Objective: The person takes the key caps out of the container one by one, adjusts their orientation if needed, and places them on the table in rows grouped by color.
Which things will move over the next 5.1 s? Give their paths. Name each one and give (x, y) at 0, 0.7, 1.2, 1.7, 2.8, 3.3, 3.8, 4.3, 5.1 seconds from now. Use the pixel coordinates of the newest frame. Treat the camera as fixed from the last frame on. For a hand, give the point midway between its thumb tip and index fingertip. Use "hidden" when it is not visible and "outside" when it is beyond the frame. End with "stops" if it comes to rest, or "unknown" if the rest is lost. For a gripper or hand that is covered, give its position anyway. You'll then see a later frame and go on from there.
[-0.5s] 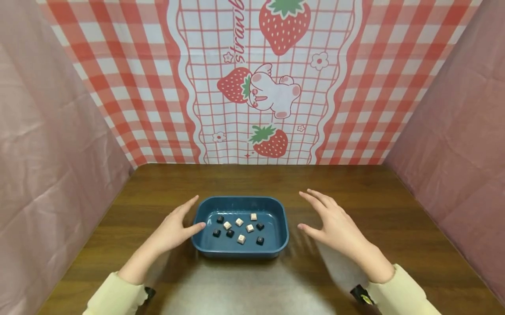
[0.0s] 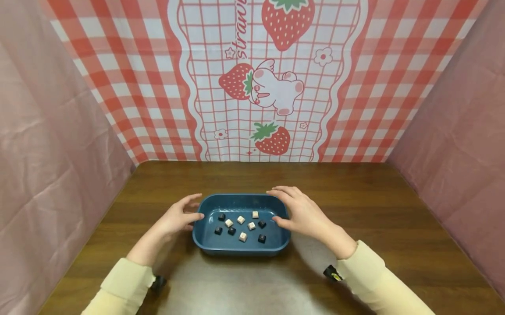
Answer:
white keycap: (243, 237) (243, 237) (243, 237) (242, 236) (261, 216) (285, 199) (297, 193) stops
right hand: (274, 206) (254, 223) (243, 233) (243, 236) (265, 216) (288, 199) (301, 194) stops

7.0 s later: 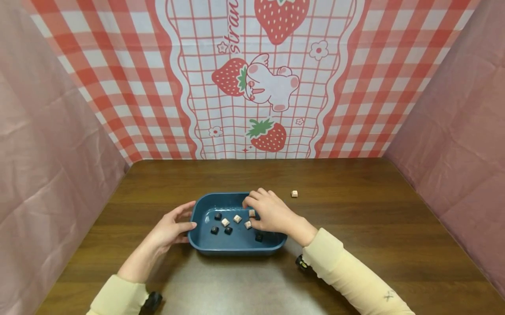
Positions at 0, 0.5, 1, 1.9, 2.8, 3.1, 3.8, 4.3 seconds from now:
white keycap: (248, 225) (248, 225) (248, 225) (251, 218) (282, 196) (294, 191) (304, 196) (305, 195)
right hand: (252, 213) (251, 222) (252, 224) (255, 218) (288, 196) (299, 193) (309, 195) (310, 194)

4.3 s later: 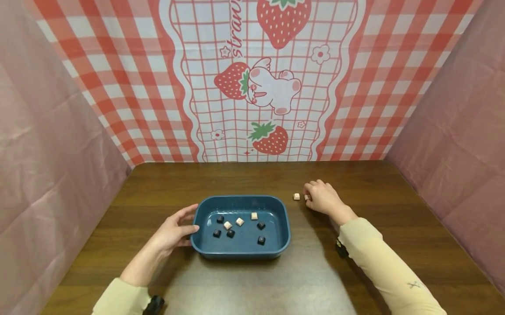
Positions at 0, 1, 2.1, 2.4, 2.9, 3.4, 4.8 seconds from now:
white keycap: (240, 221) (240, 221) (240, 221) (240, 221) (239, 221) (246, 224) (283, 198)
right hand: (312, 197) (297, 190) (253, 210) (245, 220) (243, 224) (248, 223) (288, 198)

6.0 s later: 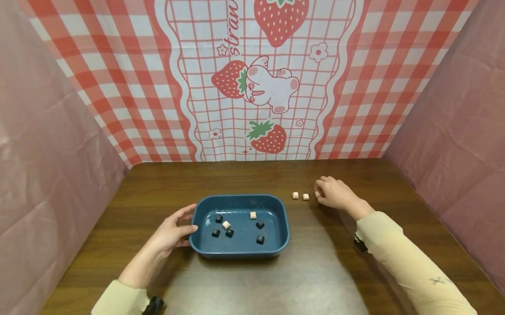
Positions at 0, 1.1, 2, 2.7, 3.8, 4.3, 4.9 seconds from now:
right hand: (323, 194) (317, 192) (282, 187) (260, 200) (256, 211) stops

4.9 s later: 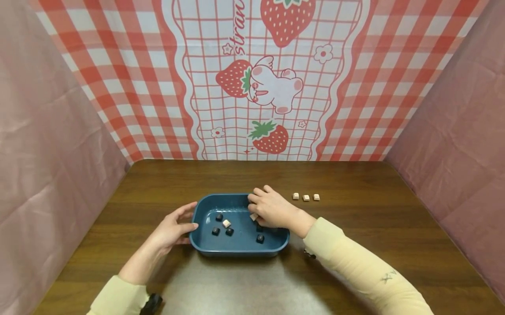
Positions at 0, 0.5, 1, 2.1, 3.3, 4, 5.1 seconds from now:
white keycap: (254, 216) (262, 206) (282, 195) (322, 189) (325, 196) hidden (326, 196)
right hand: (260, 213) (269, 205) (288, 193) (330, 189) (333, 196) (326, 191) (282, 195)

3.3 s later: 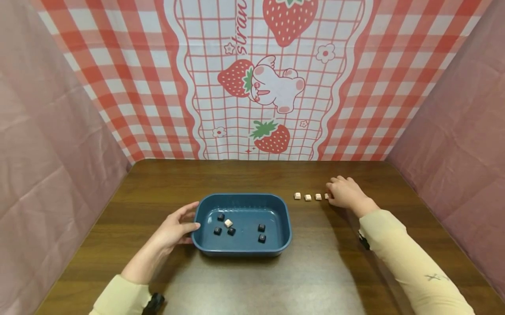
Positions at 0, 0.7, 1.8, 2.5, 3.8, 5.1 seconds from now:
white keycap: (228, 223) (228, 223) (228, 223) (228, 223) (228, 223) (245, 219)
right hand: (335, 195) (328, 191) (284, 195) (246, 209) (234, 223) (248, 218)

